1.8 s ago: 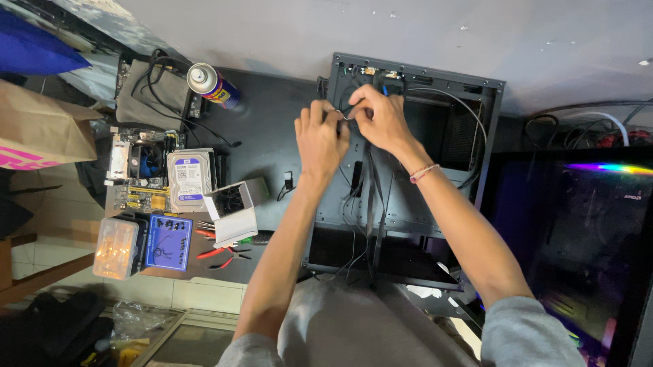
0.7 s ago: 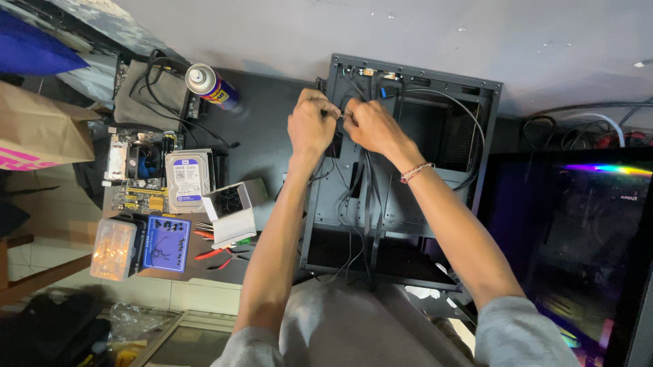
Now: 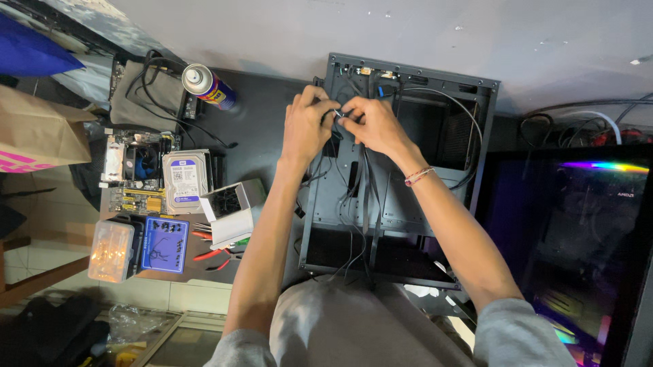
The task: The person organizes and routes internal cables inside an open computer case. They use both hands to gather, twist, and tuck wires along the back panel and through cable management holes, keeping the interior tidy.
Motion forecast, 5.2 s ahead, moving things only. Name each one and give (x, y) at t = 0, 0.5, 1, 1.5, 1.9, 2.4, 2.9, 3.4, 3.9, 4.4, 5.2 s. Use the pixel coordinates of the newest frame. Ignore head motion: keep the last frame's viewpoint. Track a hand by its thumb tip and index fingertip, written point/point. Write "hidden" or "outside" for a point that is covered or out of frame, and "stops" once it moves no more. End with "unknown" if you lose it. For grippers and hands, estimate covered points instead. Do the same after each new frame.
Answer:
bundle of thin black cables: (337, 124) (342, 125) (339, 130) (339, 145) (340, 146) (337, 121) (334, 112) (336, 111) (337, 119) (337, 121) (340, 115)
right hand: (343, 123)/(342, 113) (346, 122)/(343, 121) (344, 125)/(341, 121) (347, 123)/(340, 124) (346, 127)/(340, 125) (346, 112)/(343, 111) (346, 108)/(339, 105) (339, 100)/(336, 109) (325, 102)/(339, 115) (347, 100)/(337, 93) (344, 113)/(342, 106)

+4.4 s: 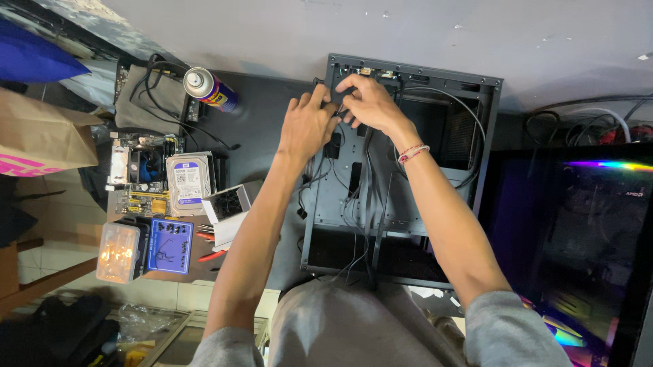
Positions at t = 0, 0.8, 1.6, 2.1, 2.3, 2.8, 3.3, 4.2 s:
left hand: (336, 121)/(333, 109) (332, 119)/(329, 117) (324, 127)/(331, 106) (330, 111)/(329, 111) (330, 109)/(332, 105) (335, 114)/(329, 110) stops
right hand: (348, 101)/(338, 94) (345, 114)/(343, 107) (345, 111)/(353, 116) (343, 117)/(343, 114) (344, 114)/(342, 111) (343, 115)/(343, 111) (342, 111)/(343, 107) (343, 113)/(346, 113)

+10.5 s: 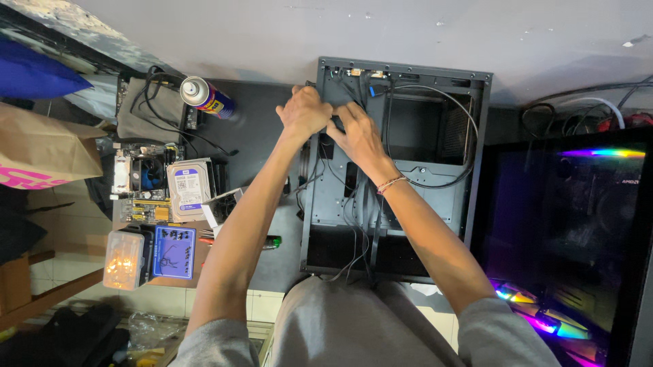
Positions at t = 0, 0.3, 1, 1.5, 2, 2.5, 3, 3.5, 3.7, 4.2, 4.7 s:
left hand: (322, 113)/(318, 109) (319, 113)/(318, 111) (327, 115)/(326, 115) (330, 127)/(326, 123) (327, 119)/(331, 116) (330, 117)/(323, 117) (319, 117)/(323, 110) (321, 110)/(328, 111) (319, 111)/(325, 114) (335, 111)/(321, 117) (318, 115)/(329, 116)
right hand: (328, 118)/(335, 117) (328, 120)/(333, 115) (331, 116)/(336, 115) (341, 108)/(334, 109) (341, 117)/(336, 114) (341, 116)/(336, 111) stops

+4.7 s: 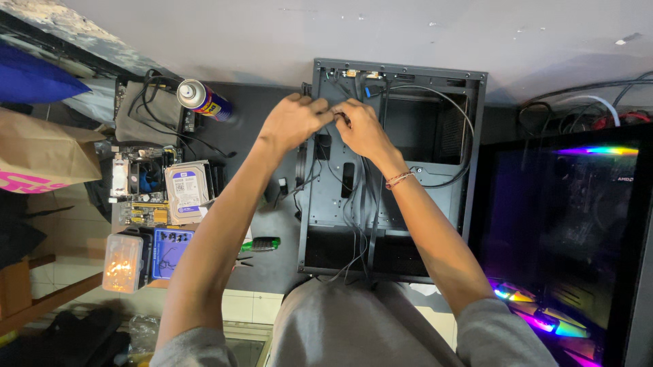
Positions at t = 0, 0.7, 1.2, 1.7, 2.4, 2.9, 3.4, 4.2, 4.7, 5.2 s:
bundle of thin black cables: (335, 118) (330, 117) (329, 128) (320, 129) (320, 129) (318, 135) (318, 141) (316, 149) (317, 150) (320, 153)
left hand: (315, 118)/(325, 118) (320, 122)/(319, 115) (327, 141)/(318, 117) (327, 146)/(318, 136) (321, 154)/(319, 137) (319, 156)/(317, 146) (318, 164)/(311, 161) (313, 166)/(317, 166) (318, 172)/(315, 160) (325, 182)/(327, 174)
right hand: (338, 114)/(331, 112) (334, 110)/(328, 106) (330, 105)/(328, 105) (335, 133)/(326, 106) (327, 138)/(324, 102) (326, 139)/(319, 102) (323, 138)/(327, 103) (331, 148)/(323, 105) (334, 143)/(323, 108) (333, 140)/(325, 112)

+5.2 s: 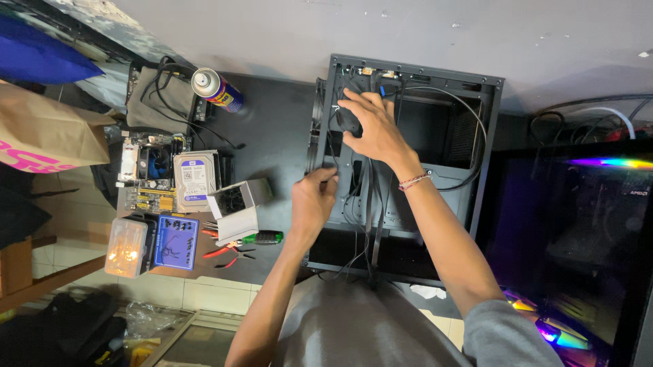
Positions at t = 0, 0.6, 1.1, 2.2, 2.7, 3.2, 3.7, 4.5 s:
bundle of thin black cables: (332, 149) (328, 149) (328, 149) (336, 134) (341, 125) (347, 125) (345, 127) (338, 128)
left hand: (336, 178)/(338, 170) (324, 174)/(331, 164) (325, 168)/(332, 163) (337, 144)/(335, 129) (337, 136)/(341, 130) (343, 127)/(341, 121) (339, 132)/(341, 125) (335, 141)/(332, 132)
right hand: (346, 137)/(339, 108) (351, 121)/(341, 99) (347, 130)/(334, 108) (344, 114)/(346, 105) (350, 115)/(351, 109) (359, 127)/(351, 117) (361, 129)/(351, 119) (346, 135)/(342, 117)

